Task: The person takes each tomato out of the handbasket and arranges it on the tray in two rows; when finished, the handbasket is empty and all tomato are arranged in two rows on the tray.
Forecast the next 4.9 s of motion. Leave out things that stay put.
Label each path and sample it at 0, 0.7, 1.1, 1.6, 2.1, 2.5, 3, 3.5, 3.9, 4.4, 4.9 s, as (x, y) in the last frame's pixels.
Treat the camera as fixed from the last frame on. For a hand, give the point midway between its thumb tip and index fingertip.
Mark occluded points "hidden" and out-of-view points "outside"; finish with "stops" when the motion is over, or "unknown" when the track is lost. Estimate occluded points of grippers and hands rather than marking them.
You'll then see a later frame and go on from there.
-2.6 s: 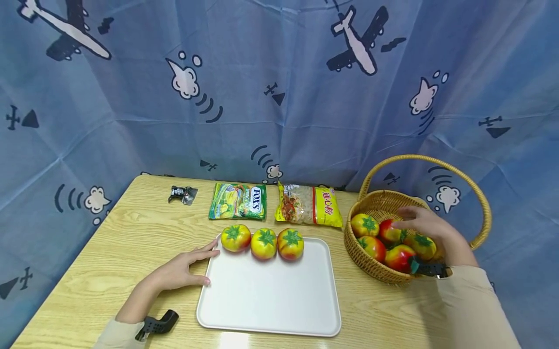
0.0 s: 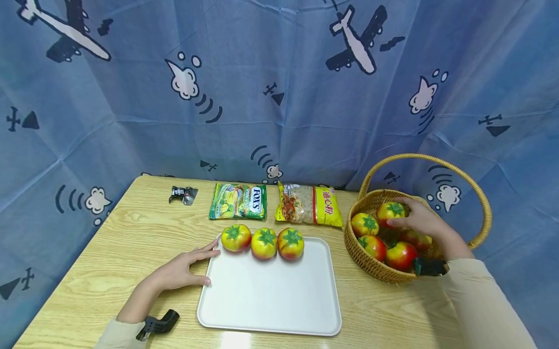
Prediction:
yellow-red tomato: (391, 215) (374, 212) (361, 215) (341, 224) (323, 232) (320, 240) (318, 245) stops
right hand: (397, 210) (383, 208) (369, 211) (349, 220) (333, 228) (329, 235) (327, 239) (326, 241) (327, 240) (328, 240) (333, 232)

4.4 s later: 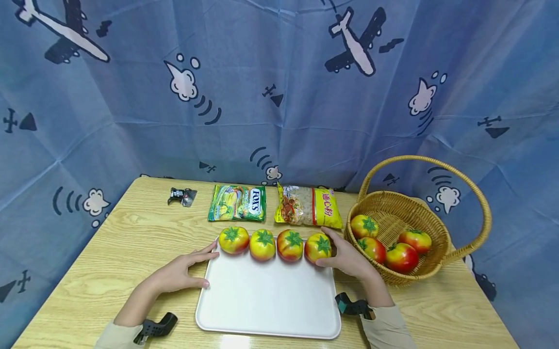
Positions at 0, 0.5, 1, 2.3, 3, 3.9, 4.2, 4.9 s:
right hand: (327, 242) (332, 234) (353, 221) (378, 219) (373, 224) (376, 219) (377, 216) (364, 216)

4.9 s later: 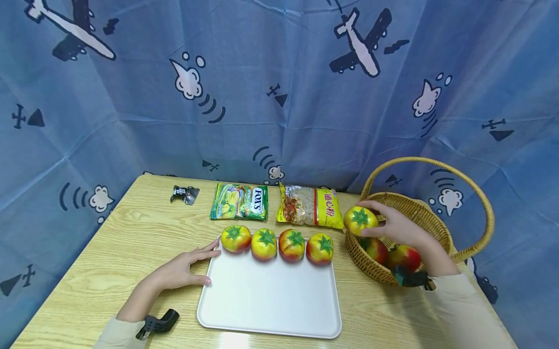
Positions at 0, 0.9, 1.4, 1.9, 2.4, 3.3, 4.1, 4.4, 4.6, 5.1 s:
yellow-red tomato: (361, 221) (309, 256) (271, 277) (242, 281) (231, 278) stops
right hand: (366, 217) (316, 251) (278, 272) (250, 276) (238, 274) (237, 272) (253, 264) (283, 252) (310, 243) (368, 228)

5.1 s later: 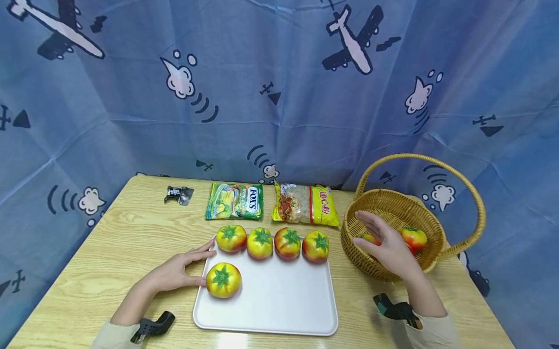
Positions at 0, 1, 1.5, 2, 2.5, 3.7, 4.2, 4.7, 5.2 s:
yellow-red tomato: (414, 238) (414, 238) (408, 235) (409, 235) (409, 231) (389, 219) (345, 227) (300, 247) (269, 267)
right hand: (363, 225) (418, 220) (419, 226) (419, 233) (418, 228) (398, 212) (353, 222) (308, 243) (276, 262)

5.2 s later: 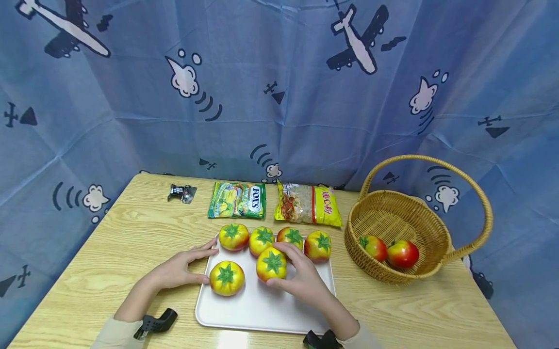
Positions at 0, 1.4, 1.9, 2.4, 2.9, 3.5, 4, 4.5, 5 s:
yellow-red tomato: (272, 266) (265, 280) stops
yellow-red tomato: (403, 254) (403, 254) (403, 254) (403, 254) (403, 254) (403, 254) (400, 253) (398, 251) (403, 241)
right hand: (278, 261) (267, 273) (275, 267) (322, 243) (376, 235) (405, 238) (406, 243) (404, 246) (411, 239)

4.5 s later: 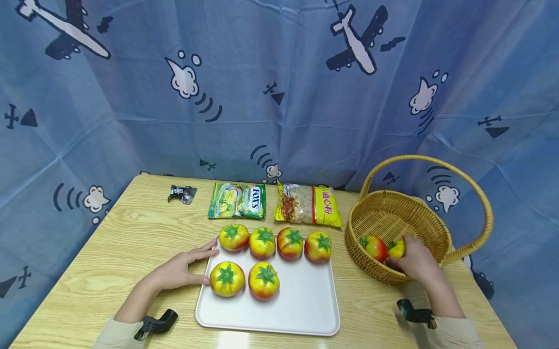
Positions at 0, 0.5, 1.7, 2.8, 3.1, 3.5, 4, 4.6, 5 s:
yellow-red tomato: (398, 251) (403, 242) (362, 232) (309, 265) (302, 276) (296, 280) (294, 283) stops
right hand: (404, 246) (411, 239) (370, 227) (317, 260) (308, 270) (302, 275) (301, 278) (303, 279) (308, 275)

